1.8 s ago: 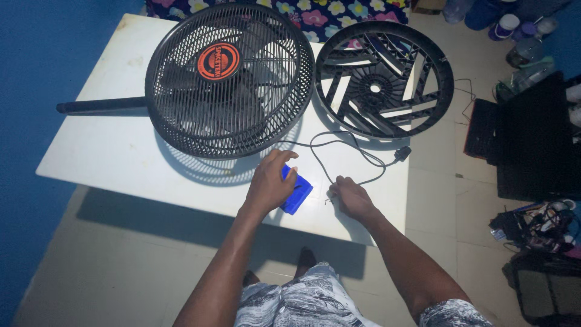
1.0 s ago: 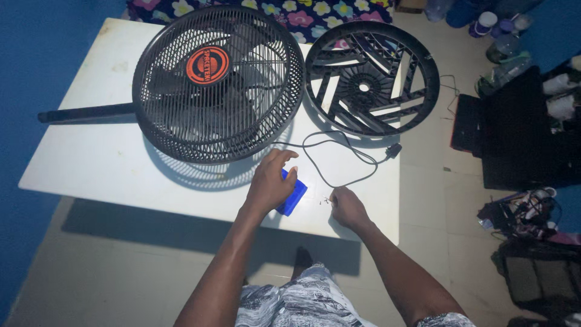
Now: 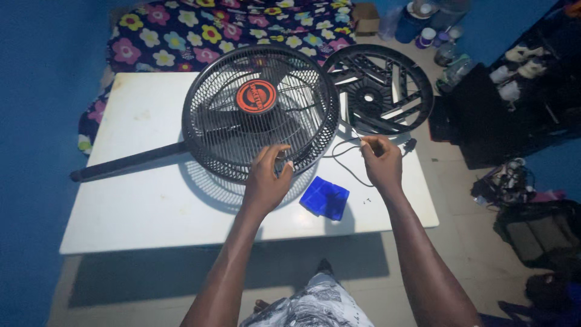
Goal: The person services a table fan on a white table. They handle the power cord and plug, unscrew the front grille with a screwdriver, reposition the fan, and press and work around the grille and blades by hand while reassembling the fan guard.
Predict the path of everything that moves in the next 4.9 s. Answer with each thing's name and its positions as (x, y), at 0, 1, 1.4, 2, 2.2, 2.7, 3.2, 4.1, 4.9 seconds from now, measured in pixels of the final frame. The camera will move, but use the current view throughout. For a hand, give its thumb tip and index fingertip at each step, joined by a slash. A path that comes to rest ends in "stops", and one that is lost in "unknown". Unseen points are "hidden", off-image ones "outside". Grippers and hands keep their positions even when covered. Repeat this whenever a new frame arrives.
black fan with orange logo: (258, 113) (258, 113) (258, 113) (258, 113) (260, 117) (259, 117) (257, 118) (262, 133) (272, 133)
small yellow screwdriver: (361, 140) (375, 85) (367, 88) (359, 100) (345, 97) hidden hidden hidden (363, 137)
left hand: (290, 165)/(287, 146) (350, 128)/(349, 128) (342, 118)/(343, 115) (359, 128)/(358, 130) (342, 120)/(342, 118) (241, 145)/(203, 165) (218, 146)/(192, 161) (220, 162)/(189, 170) (349, 153)/(343, 145)
right hand: (362, 144)/(361, 141) (369, 89)/(363, 88) (359, 90)/(361, 91) (360, 85)/(355, 94) (340, 92)/(341, 108) (327, 97)/(336, 113) (323, 110)/(329, 128) (329, 139)/(341, 160) (348, 135)/(355, 144)

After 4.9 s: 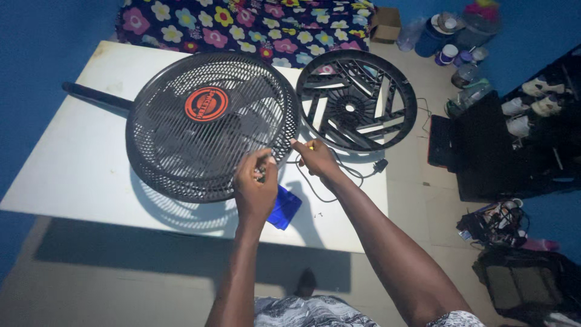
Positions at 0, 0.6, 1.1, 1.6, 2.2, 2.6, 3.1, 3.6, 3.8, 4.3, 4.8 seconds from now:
small yellow screwdriver: (310, 147) (325, 140) (307, 143) (296, 144) (291, 147) (287, 147) (280, 144) hidden hidden hidden hidden
left hand: (271, 162)/(268, 152) (275, 178)/(281, 172) (272, 172)/(285, 170) stops
right hand: (294, 142)/(303, 152) (317, 137)/(313, 139) (301, 146)/(303, 146) (290, 146)/(290, 146) (284, 149)/(283, 148) (281, 149)/(282, 148) (276, 141)/(286, 145) (263, 142)/(280, 150) (265, 141)/(283, 153) (275, 148)/(281, 141) (273, 155)/(281, 147)

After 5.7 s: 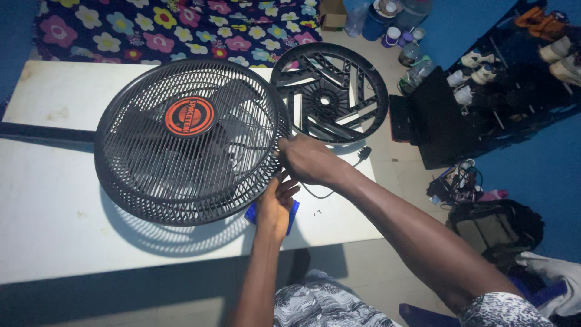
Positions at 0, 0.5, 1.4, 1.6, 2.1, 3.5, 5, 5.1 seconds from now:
left hand: (277, 179)/(285, 174) (276, 178)/(285, 174) (277, 177)/(287, 173) (278, 177)/(287, 174) (277, 176)/(286, 173) (270, 191)/(268, 135) (263, 189)/(267, 132) (264, 189)/(267, 133)

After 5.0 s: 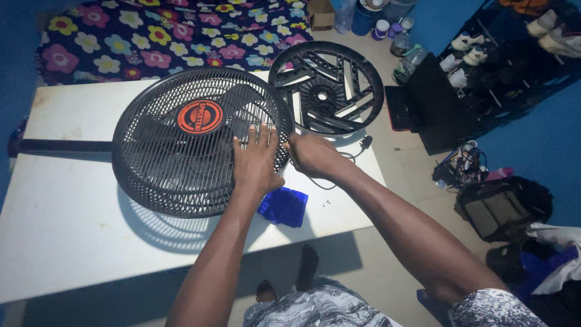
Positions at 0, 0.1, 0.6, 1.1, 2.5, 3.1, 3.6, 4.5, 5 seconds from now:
right hand: (287, 146)/(297, 147) (289, 149)/(295, 146) (284, 146)/(296, 150) (290, 152)/(298, 146) (288, 151)/(294, 143) (285, 141)/(297, 141) (294, 155)/(295, 141) (288, 144)/(292, 133) (287, 150)/(287, 134)

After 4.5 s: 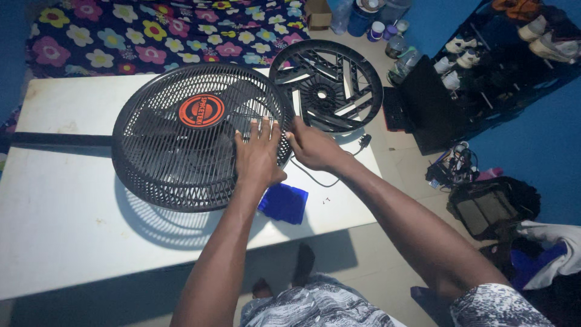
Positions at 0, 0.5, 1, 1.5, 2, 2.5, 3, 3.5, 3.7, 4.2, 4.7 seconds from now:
small yellow screwdriver: hidden hidden hidden hidden hidden (303, 131) (302, 139) (298, 145) (297, 146) (298, 133) (339, 153)
right hand: (293, 139)/(296, 128) (291, 145)/(291, 129) (294, 145)/(291, 130) (295, 140)/(295, 133) (294, 144)/(292, 135) (298, 135)/(302, 137) (290, 149)/(299, 146) (289, 152)/(294, 150) (292, 151)/(295, 148) (295, 140)/(298, 137) (330, 156)/(332, 157)

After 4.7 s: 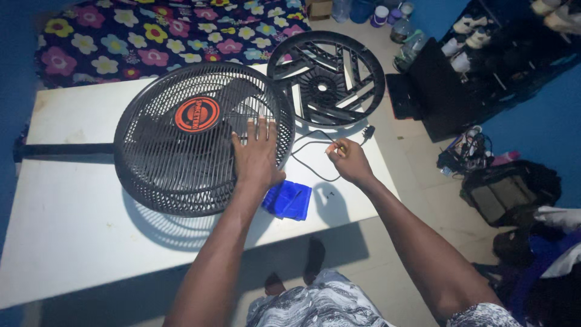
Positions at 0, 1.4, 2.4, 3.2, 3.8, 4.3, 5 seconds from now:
small yellow screwdriver: (339, 149) (350, 182) (359, 185) (345, 169) (315, 162) (281, 172) (260, 161)
left hand: (278, 175)/(270, 121) (319, 177)/(333, 145) (316, 194)/(326, 157) (291, 206)/(291, 169) (223, 230)/(201, 183) (186, 233)/(187, 177) (191, 220)/(205, 158)
right hand: (330, 153)/(332, 153) (340, 185)/(341, 186) (349, 183)/(352, 186) (336, 171)/(336, 170) (306, 156)/(300, 160) (271, 163)/(268, 174) (250, 161)/(252, 163)

